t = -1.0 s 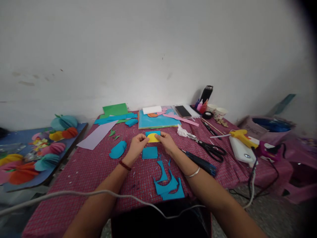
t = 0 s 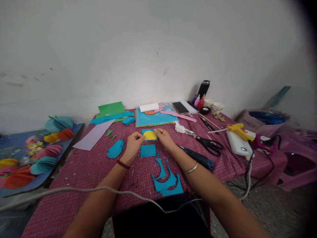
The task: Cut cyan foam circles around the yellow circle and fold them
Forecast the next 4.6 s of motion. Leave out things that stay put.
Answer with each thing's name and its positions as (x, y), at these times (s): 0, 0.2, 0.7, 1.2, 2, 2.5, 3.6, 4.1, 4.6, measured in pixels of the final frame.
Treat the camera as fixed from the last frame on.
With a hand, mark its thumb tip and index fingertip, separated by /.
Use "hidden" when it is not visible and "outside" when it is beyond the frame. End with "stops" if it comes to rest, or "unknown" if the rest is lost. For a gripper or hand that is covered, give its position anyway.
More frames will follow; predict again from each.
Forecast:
yellow semicircle template: (150, 136) (149, 137) (147, 141) (147, 139) (148, 133) (146, 134) (142, 132) (132, 126) (121, 133)
cyan foam piece: (149, 132) (149, 133) (147, 138) (147, 136) (152, 130) (151, 131) (145, 128) (133, 120) (120, 125)
black scissors: (205, 143) (205, 143) (205, 143) (205, 143) (205, 143) (205, 143) (205, 143) (204, 143) (196, 148)
left hand: (145, 136)/(142, 140) (145, 137)/(143, 135) (144, 141)/(144, 140) (146, 141)/(143, 142) (149, 136)/(146, 140) (149, 136)/(147, 139) (145, 135)/(142, 138) (135, 128)/(134, 131) (125, 136)/(122, 137)
right hand: (153, 131)/(156, 136) (152, 135)/(155, 138) (152, 140)/(151, 141) (151, 141)/(152, 141) (150, 135)/(152, 136) (149, 136)/(150, 137) (151, 137)/(153, 138) (212, 147)/(207, 141) unknown

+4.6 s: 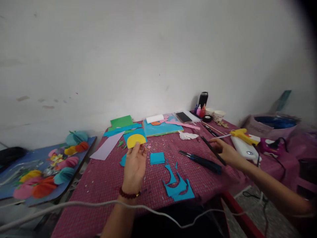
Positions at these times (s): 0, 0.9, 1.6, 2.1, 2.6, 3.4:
yellow semicircle template: (136, 140) (145, 149) (145, 149) (145, 149) (144, 150) (138, 149)
cyan foam piece: (135, 134) (144, 140) (144, 141) (144, 141) (143, 141) (140, 142)
black scissors: (202, 153) (169, 171) (167, 169) (167, 170) stops
left hand: (140, 143)/(137, 144) (149, 149)/(150, 150) (149, 150)/(150, 150) (148, 151)/(150, 151) (147, 151)/(146, 152) (142, 152)/(138, 151)

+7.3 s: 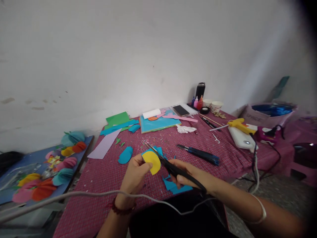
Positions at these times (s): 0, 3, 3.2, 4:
yellow semicircle template: (153, 162) (157, 181) (156, 180) (137, 148)
black scissors: (173, 169) hidden (197, 161) (187, 136)
left hand: (154, 164)/(155, 160) (156, 189)/(161, 184) (155, 185)/(159, 182) (137, 148)/(137, 151)

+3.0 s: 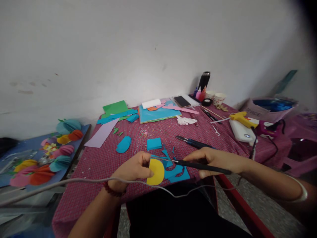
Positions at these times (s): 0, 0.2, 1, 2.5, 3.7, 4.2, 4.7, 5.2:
yellow semicircle template: (156, 172) (155, 170) (135, 138) (141, 150) (143, 142) (146, 136) (159, 144) (159, 144)
cyan foam piece: hidden hidden hidden (145, 150) (132, 144) stops
black scissors: hidden (197, 152) (202, 132) stops
orange paper pumpkin with green stem: (42, 175) (42, 175) (42, 175) (42, 175) (42, 175) (39, 175) (14, 161) (132, 144)
left hand: (154, 179)/(160, 175) (154, 176)/(158, 172) (135, 138)/(135, 141) (139, 145)/(138, 145) (109, 139)/(111, 140) (42, 170)/(41, 170) (4, 157)/(3, 159) (122, 139)/(122, 141)

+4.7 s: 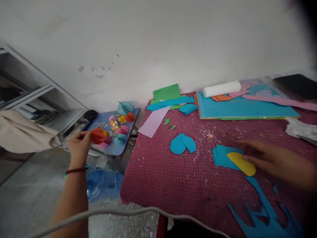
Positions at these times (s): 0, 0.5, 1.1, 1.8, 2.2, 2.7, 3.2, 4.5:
yellow semicircle template: (242, 163) (251, 168) stops
orange paper pumpkin with green stem: (97, 136) (232, 178) (267, 209) (246, 197) (246, 198) (242, 193) (244, 196) (244, 196)
left hand: (92, 133)/(92, 133) (209, 162)/(208, 166) (243, 197)/(243, 176) (243, 221)/(240, 219) (229, 206)/(230, 211) (227, 205)/(231, 203) (230, 208)/(233, 205) (232, 208)/(231, 205)
right hand: (241, 155)/(233, 145) (275, 193)/(270, 189) (289, 217)/(282, 222) (267, 207)/(266, 212) (258, 214)/(256, 218) (251, 211)/(246, 211) (261, 211)/(255, 209) (254, 213)/(248, 207)

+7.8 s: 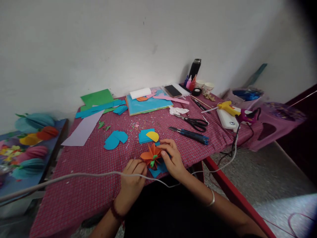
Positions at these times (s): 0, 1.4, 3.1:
orange paper pumpkin with green stem: (152, 156) (126, 152) (24, 170)
left hand: (145, 166)/(148, 166) (125, 160)/(124, 164) (113, 140)/(114, 140)
right hand: (162, 152)/(156, 148) (169, 143)/(163, 147) (171, 140)/(167, 144)

